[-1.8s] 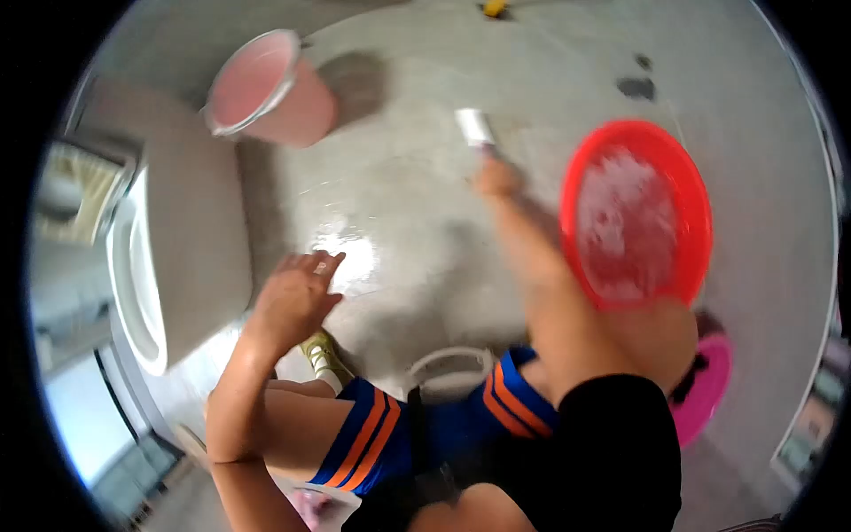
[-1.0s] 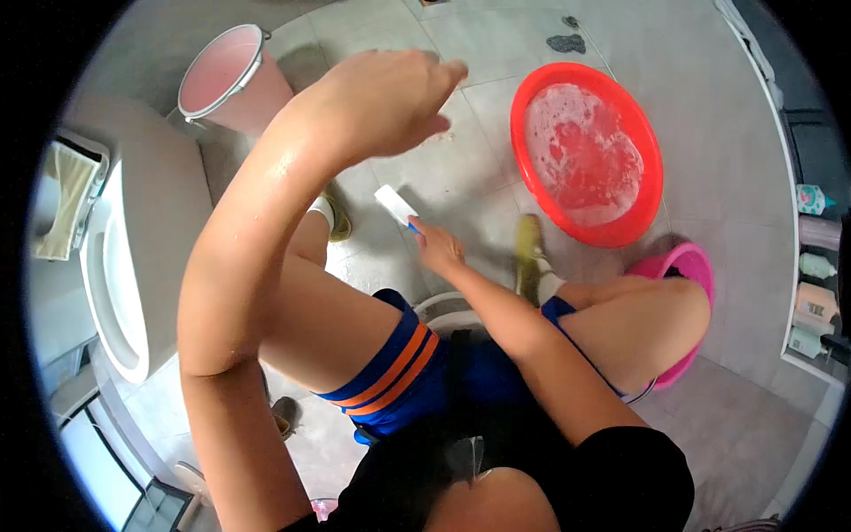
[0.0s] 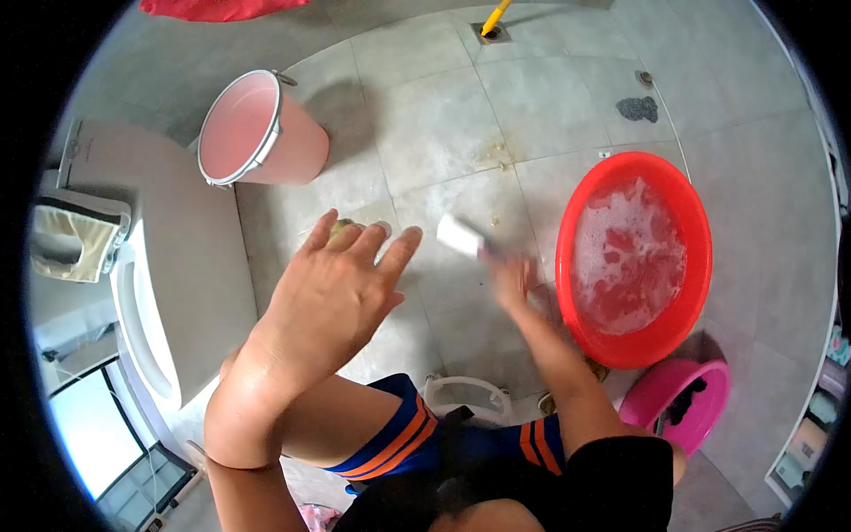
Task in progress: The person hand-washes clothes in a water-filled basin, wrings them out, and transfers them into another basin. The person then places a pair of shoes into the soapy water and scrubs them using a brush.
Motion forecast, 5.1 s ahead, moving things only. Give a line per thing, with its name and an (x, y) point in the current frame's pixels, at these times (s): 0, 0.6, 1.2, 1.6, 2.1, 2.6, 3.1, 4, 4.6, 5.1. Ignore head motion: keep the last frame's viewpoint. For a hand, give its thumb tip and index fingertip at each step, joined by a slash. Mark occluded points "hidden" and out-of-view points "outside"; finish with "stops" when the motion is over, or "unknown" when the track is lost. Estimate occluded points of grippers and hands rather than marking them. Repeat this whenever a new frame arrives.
white scrub brush with blue handle: (476, 245) (488, 128) (496, 113) (484, 225) (510, 78) (484, 46) (494, 49) (499, 65) (467, 131) (460, 157)
left hand: (392, 291)/(412, 233) (354, 176)/(380, 133) (353, 153)/(385, 115) (340, 147)/(374, 108) (323, 142)/(354, 102) (338, 133)/(371, 101) (344, 133)/(373, 105) (369, 187)/(406, 154) (400, 366)/(432, 325) (432, 421)/(459, 395)
right hand: (498, 266)/(483, 253) (505, 154)/(493, 131) (501, 133)/(500, 113) (440, 223)/(453, 214) (485, 82)/(503, 70) (464, 49)/(484, 45) (489, 60)/(496, 47) (498, 69)/(496, 65) (448, 157)/(462, 136) (516, 299)/(529, 276)

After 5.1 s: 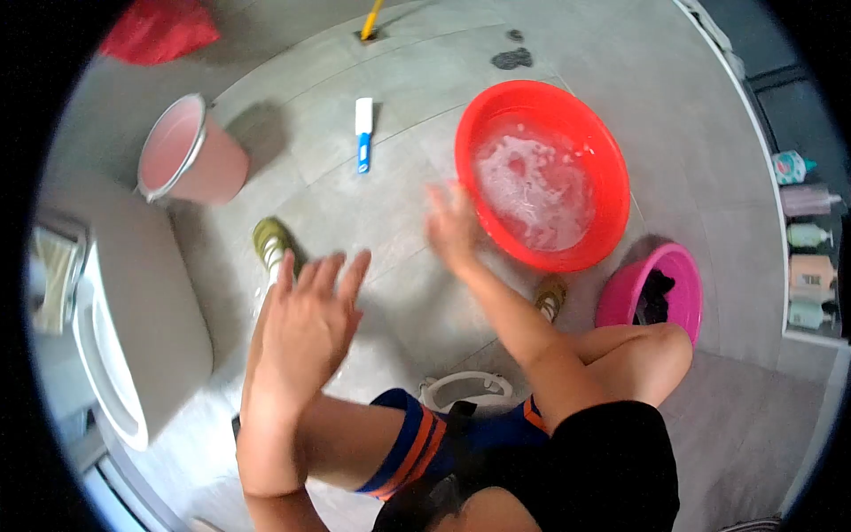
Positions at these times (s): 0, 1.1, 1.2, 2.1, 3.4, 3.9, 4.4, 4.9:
red plastic basin: (543, 176) (513, 217) (512, 217) (527, 243) (503, 217) stops
dark brown buckled shoe: hidden (241, 454) (241, 449) (122, 356) (451, 204) (456, 208) (471, 189) (488, 202)
dark brown buckled shoe: hidden (278, 470) (277, 469) (148, 433) (502, 214) (497, 223) (517, 204) (531, 209)
left hand: (350, 311)/(361, 253) (265, 473)/(245, 467) (259, 465)/(246, 460) (112, 435)/(98, 400) (473, 235)/(491, 225) (458, 229)/(443, 216) (454, 214)/(450, 195) (468, 215)/(459, 192)
right hand: (432, 217)/(434, 187) (489, 289)/(485, 273) (491, 294)/(487, 284) (461, 305)/(466, 260) (505, 228)/(523, 197) (499, 225)/(495, 198) (517, 192)/(520, 183) (528, 193)/(535, 181)

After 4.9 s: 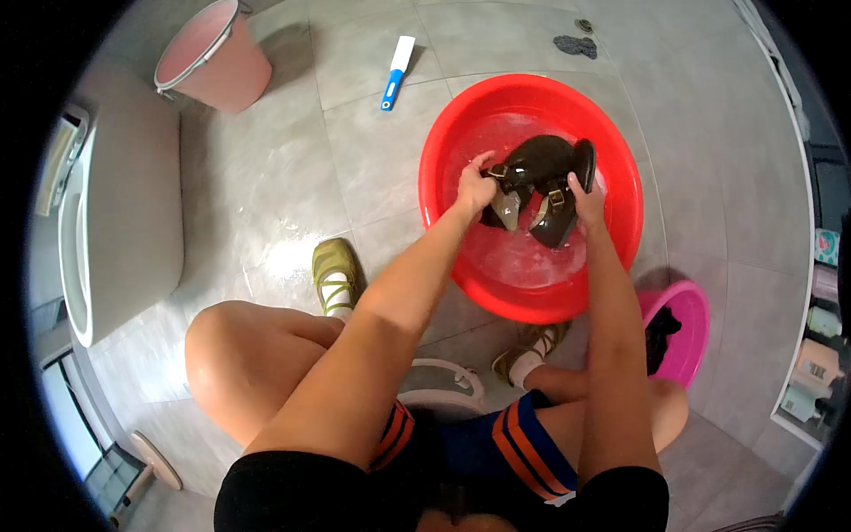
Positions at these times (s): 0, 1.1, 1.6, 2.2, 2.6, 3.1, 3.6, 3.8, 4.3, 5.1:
white scrub brush with blue handle: (398, 72) (383, 45) (431, 50) (442, 60) (472, 58) (471, 63) (484, 59) (471, 59) (492, 68) (490, 72)
dark brown buckled shoe: (524, 173) (499, 190) (509, 168) stops
dark brown buckled shoe: (565, 196) (531, 230) stops
left hand: (498, 180)/(494, 153) (506, 197)/(474, 189) (419, 79)/(436, 63) (423, 39)/(434, 38) (453, 42)/(465, 40) (464, 54)/(460, 51) (468, 45)/(474, 45) (441, 43)/(461, 45) (463, 47)/(471, 45) (450, 42)/(472, 45)
right hand: (569, 176)/(578, 167) (401, 83)/(392, 63) (445, 84)/(438, 71) (567, 163)/(560, 159) (506, 25)/(492, 31) (571, 163)/(565, 161) (547, 43)/(545, 49) (583, 159)/(574, 156) (513, 29)/(502, 36) (583, 103)/(570, 95)

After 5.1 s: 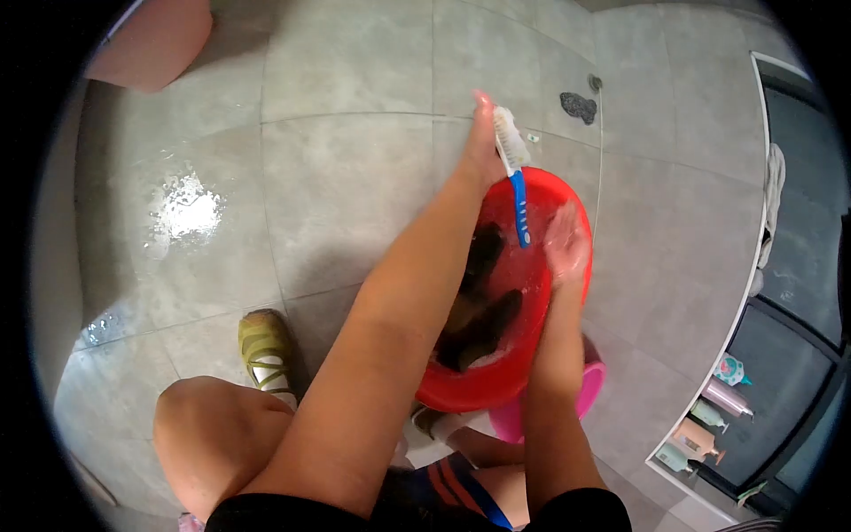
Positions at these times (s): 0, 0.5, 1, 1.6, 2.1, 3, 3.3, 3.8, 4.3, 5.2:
white scrub brush with blue handle: (515, 170) (499, 139) (510, 165) (506, 152) (564, 205) (487, 279) (513, 287) (486, 309) (493, 314) (498, 311)
dark brown buckled shoe: (479, 273) (479, 273) (479, 273) (479, 273) (479, 273) (490, 258) (497, 267) (478, 261) (484, 279) (489, 249)
left hand: (479, 93)/(505, 113) (480, 106)/(499, 110) (472, 103)/(484, 105) (465, 98)/(492, 103) (552, 143)/(564, 162) (477, 286)/(456, 251) (467, 244)/(486, 256) (451, 250)/(457, 263) (455, 257)/(469, 277) (454, 241)/(459, 250)
right hand: (581, 217)/(572, 203) (499, 113)/(510, 118) (573, 146)/(585, 138) (589, 215)/(575, 201) (558, 216)/(550, 213) (489, 284)/(501, 273) (525, 306)/(528, 296) (486, 338)/(493, 318) (491, 342)/(500, 323) (512, 348)/(513, 321)

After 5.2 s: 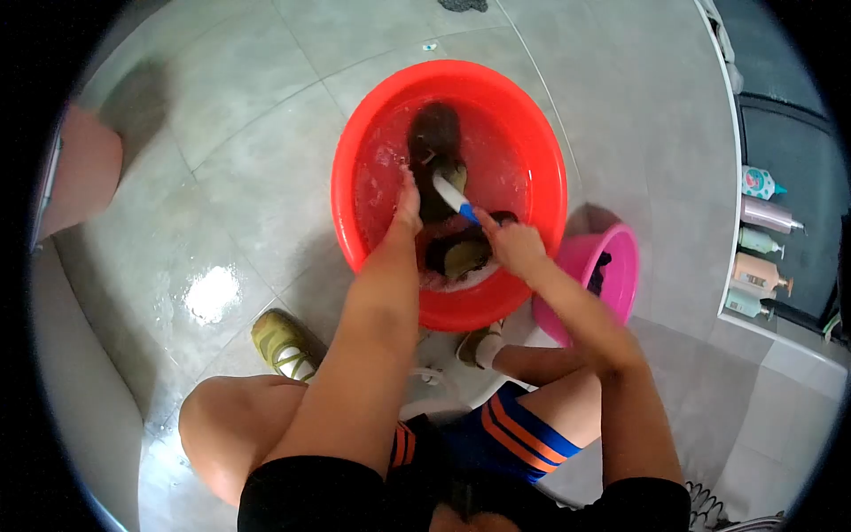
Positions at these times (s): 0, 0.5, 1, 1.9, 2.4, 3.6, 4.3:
white scrub brush with blue handle: (463, 206) (475, 181) (465, 222) (465, 206) (456, 176) (466, 211) (497, 280)
dark brown buckled shoe: (436, 160) (446, 169) (457, 166) (451, 171) (444, 177) (452, 180) (433, 159)
dark brown buckled shoe: (468, 247) (468, 247) (468, 247) (468, 247) (468, 247) (468, 247) (497, 255)
left hand: (402, 170)/(418, 178) (415, 166)/(423, 182) (426, 167)/(422, 183) (418, 170)/(425, 181) (419, 176)/(435, 186) (418, 177)/(422, 191) (484, 233)/(467, 240)
right hand: (496, 236)/(484, 209) (497, 201)/(485, 175) (473, 237)/(471, 242) (471, 230)/(474, 214) (459, 185)/(460, 172) (476, 227)/(471, 210) (504, 293)/(500, 286)

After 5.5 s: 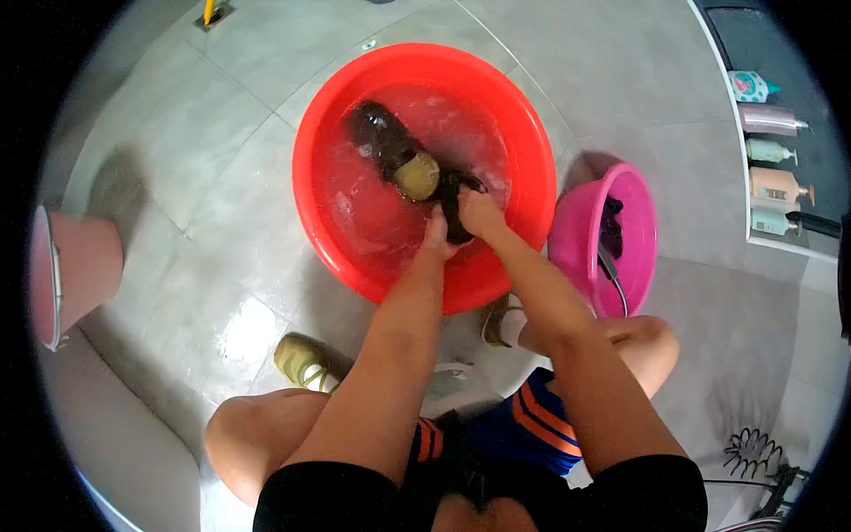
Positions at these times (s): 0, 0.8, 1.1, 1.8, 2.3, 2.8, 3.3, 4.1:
white scrub brush with blue handle: (464, 190) (491, 227) (476, 235) (496, 201) (537, 173) (569, 147) (562, 131) (562, 131)
dark brown buckled shoe: (394, 150) (394, 150) (394, 150) (394, 150) (394, 150) (385, 156) (392, 155) (425, 129)
dark brown buckled shoe: (459, 203) (462, 187) (465, 186) (464, 187) (455, 187) (427, 186) (430, 180) (427, 169)
left hand: (435, 202)/(458, 205) (435, 199)/(448, 203) (436, 196)/(447, 202) (439, 194)/(455, 200) (436, 195)/(459, 198) (393, 198)/(397, 199) (375, 194)/(352, 192) (418, 167)/(404, 132)
right hand: (459, 197)/(460, 192) (509, 251)/(493, 227) (498, 252)/(482, 237) (513, 223)/(501, 200) (565, 205)/(554, 179) (546, 147)/(559, 129) (456, 196)/(452, 186) (425, 191)/(448, 154)

